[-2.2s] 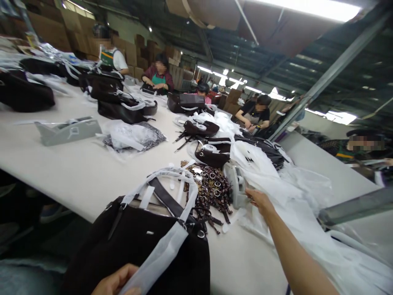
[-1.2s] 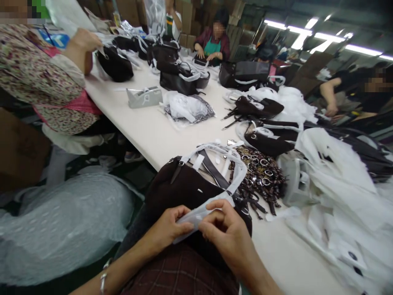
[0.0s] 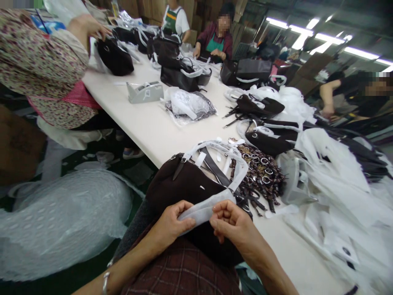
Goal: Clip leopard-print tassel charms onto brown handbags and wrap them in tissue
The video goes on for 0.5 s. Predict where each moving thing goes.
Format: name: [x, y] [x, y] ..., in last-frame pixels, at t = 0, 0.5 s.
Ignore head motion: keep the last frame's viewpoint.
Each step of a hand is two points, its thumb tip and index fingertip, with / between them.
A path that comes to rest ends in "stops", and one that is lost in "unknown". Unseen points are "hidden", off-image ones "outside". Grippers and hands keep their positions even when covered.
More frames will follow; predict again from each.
small piece of clear tape: [206, 212] [195, 214]
left hand: [198, 220]/[197, 214] [194, 222]/[190, 191]
right hand: [210, 218]/[214, 213] [203, 215]/[201, 193]

